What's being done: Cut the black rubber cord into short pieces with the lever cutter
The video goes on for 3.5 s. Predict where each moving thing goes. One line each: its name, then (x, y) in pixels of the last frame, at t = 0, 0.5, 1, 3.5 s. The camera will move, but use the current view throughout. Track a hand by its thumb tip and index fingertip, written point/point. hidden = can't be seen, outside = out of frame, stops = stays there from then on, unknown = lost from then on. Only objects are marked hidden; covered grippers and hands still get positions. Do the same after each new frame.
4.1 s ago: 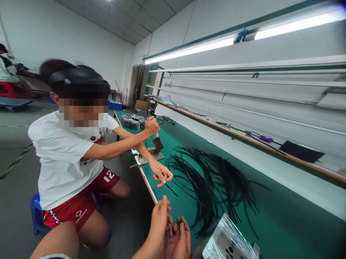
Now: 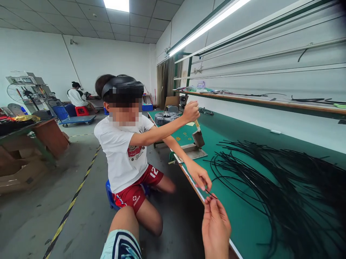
black rubber cord: (208, 193) (204, 187) (208, 185) (224, 198)
right hand: (215, 199)/(215, 198) (212, 194)/(212, 192) (250, 231)/(240, 225) (271, 246)/(260, 239)

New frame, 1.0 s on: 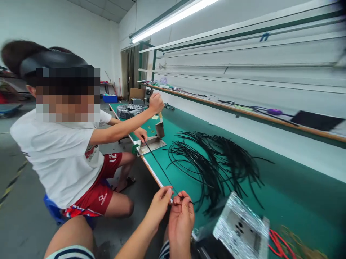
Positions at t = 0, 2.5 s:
black rubber cord: (161, 168) (174, 176)
left hand: (173, 187)/(174, 190) (161, 183)/(165, 187)
right hand: (186, 195)/(182, 192) (199, 199)/(195, 197)

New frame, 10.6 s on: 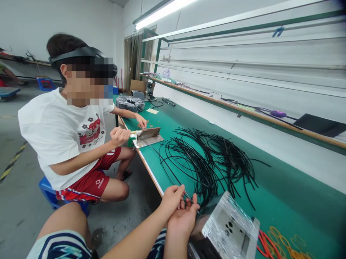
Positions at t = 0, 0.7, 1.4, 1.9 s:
black rubber cord: (174, 176) (149, 144) (164, 171) (165, 165)
left hand: (184, 183)/(183, 194) (164, 180)/(164, 180) (169, 171)/(171, 176) (181, 183)/(182, 188)
right hand: (198, 202)/(195, 194) (196, 182)/(196, 179) (171, 188)/(170, 181) (197, 203)/(194, 194)

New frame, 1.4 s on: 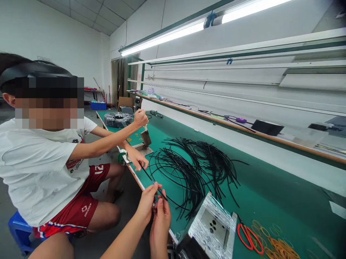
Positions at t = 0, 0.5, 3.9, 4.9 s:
black rubber cord: (154, 183) (155, 177) hidden (161, 180)
left hand: (158, 182)/(161, 187) (170, 192)/(172, 198) unknown
right hand: (162, 199)/(162, 193) (186, 209)/(184, 202) unknown

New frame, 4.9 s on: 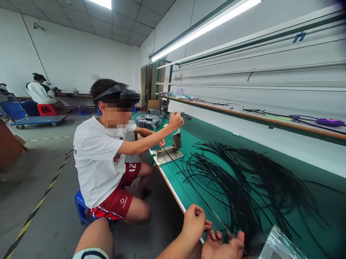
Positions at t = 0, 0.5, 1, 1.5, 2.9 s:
black rubber cord: (196, 190) (194, 193) (163, 154) (163, 154) (180, 189)
left hand: (206, 211)/(203, 211) (204, 212)/(203, 211) (205, 197)/(193, 187) (188, 186)/(191, 191) (196, 201)/(192, 205)

